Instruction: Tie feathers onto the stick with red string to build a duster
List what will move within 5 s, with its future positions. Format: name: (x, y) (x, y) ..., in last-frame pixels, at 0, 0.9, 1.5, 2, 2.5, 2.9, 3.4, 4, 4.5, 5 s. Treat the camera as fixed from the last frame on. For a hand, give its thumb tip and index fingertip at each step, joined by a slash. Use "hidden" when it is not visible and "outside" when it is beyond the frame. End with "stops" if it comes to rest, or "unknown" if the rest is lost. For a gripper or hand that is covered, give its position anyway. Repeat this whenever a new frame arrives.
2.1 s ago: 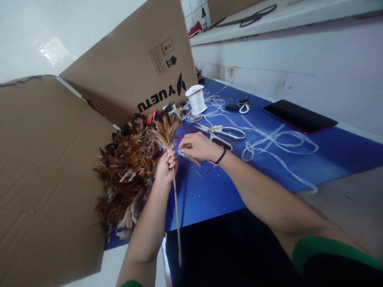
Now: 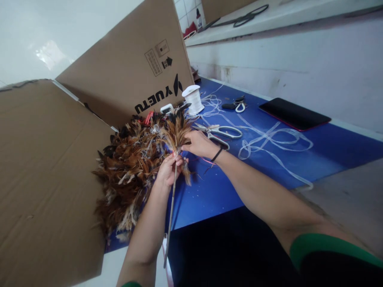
red string: (207, 162) (206, 162) (188, 132) (188, 133) (187, 133) (192, 140) (198, 149) (205, 160) stops
small brown feather tuft: (186, 172) (185, 173) (181, 168) (188, 159) (179, 143) (180, 143) (181, 142) hidden hidden hidden
left hand: (179, 154)/(176, 157) (179, 155)/(181, 153) (170, 152)/(171, 149) (170, 153)/(170, 149) (175, 153)/(172, 155) (177, 153)/(176, 157) (179, 153)/(178, 161) (178, 154)/(177, 154) (179, 148)/(176, 158) (187, 158)/(185, 161)
right hand: (182, 146)/(179, 144) (183, 142)/(179, 137) (178, 163)/(179, 159) (186, 154)/(180, 153) (176, 147)/(177, 147) (176, 149)/(181, 149) (177, 150)/(182, 149) (176, 145)/(179, 145) (183, 132)/(179, 132) (176, 146)/(175, 152)

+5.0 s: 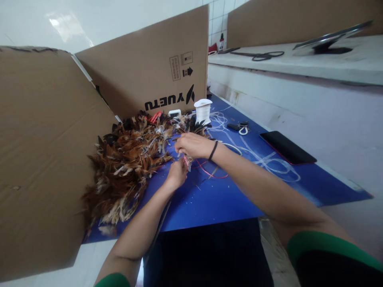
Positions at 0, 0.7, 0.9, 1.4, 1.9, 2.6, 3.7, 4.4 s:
red string: (205, 171) (204, 170) (181, 159) (181, 158) (183, 156) (183, 157) (185, 157) (185, 161)
left hand: (188, 164)/(186, 166) (185, 162)/(184, 167) (181, 160)/(182, 166) (180, 162)/(183, 162) (182, 157)/(184, 167) (183, 159)/(183, 170) (187, 158)/(187, 161) (189, 160)/(185, 166)
right hand: (182, 150)/(180, 155) (198, 154)/(193, 156) (189, 156)/(191, 164) (179, 156)/(188, 162) (180, 156)/(189, 161) (182, 158)/(191, 161) (182, 153)/(186, 161) (182, 155)/(187, 163)

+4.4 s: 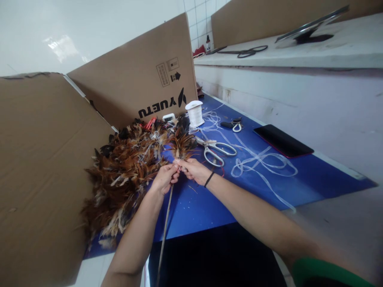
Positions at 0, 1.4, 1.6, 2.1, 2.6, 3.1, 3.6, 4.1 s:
wooden stick with feather head (duster): (177, 162) (176, 164) (176, 164) (174, 165) (178, 168) stops
left hand: (182, 164)/(179, 171) (182, 167)/(179, 171) (182, 167)/(178, 171) (182, 165)/(179, 169) (186, 166)/(183, 170) (188, 170)/(184, 172) (186, 168)/(183, 170) (187, 167)/(184, 172)
right hand: (175, 159)/(181, 167) (175, 162)/(180, 170) (175, 163)/(180, 171) (187, 156)/(187, 161) (180, 161)/(178, 163) stops

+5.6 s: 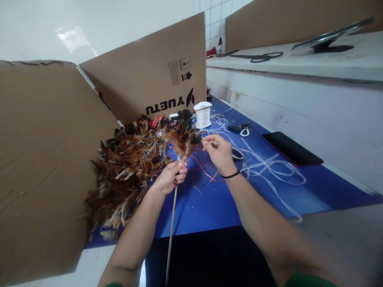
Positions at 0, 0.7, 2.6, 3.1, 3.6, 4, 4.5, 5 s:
red string: (201, 168) (180, 162) hidden hidden hidden (206, 175) stops
small brown feather tuft: hidden hidden hidden hidden (143, 169) (173, 157) (186, 160) (185, 160)
right hand: (204, 142)/(203, 141) (184, 164)/(184, 157) (153, 178)/(150, 184) (149, 176)/(151, 178) (140, 167)/(138, 168) (168, 154)/(165, 159) (185, 161)/(183, 164) (185, 162)/(183, 165)

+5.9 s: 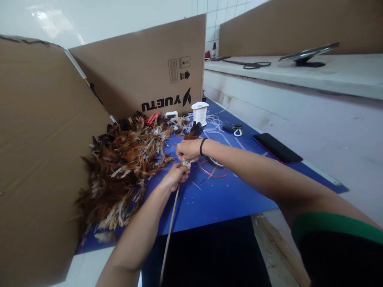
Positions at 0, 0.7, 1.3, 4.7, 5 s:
wooden stick with feather head (duster): (185, 165) (180, 162) (182, 162) (196, 166) (198, 169)
red string: (207, 171) (203, 169) (185, 164) (198, 173) (205, 175)
left hand: (192, 166)/(189, 168) (186, 158)/(183, 165) (189, 159)/(188, 166) (199, 168)/(199, 176) (200, 171)/(201, 178)
right hand: (185, 158)/(183, 161) (190, 148)/(188, 150) (184, 160)/(189, 161) unknown

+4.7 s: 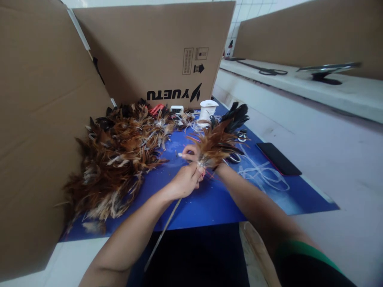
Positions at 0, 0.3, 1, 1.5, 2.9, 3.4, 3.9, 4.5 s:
wooden stick with feather head (duster): (200, 165) (201, 168) (200, 171) (204, 172) (203, 172) (198, 168) (199, 165) (190, 160)
red string: (202, 173) (208, 175) (193, 153) (194, 153) (192, 152) (209, 172) (200, 169) (185, 163)
left hand: (205, 167)/(202, 176) (204, 171)/(203, 178) (205, 175)/(205, 183) (206, 175)/(205, 183) (206, 176)/(204, 183) (205, 168)/(199, 177) (203, 167)/(197, 174) (190, 163)/(183, 168)

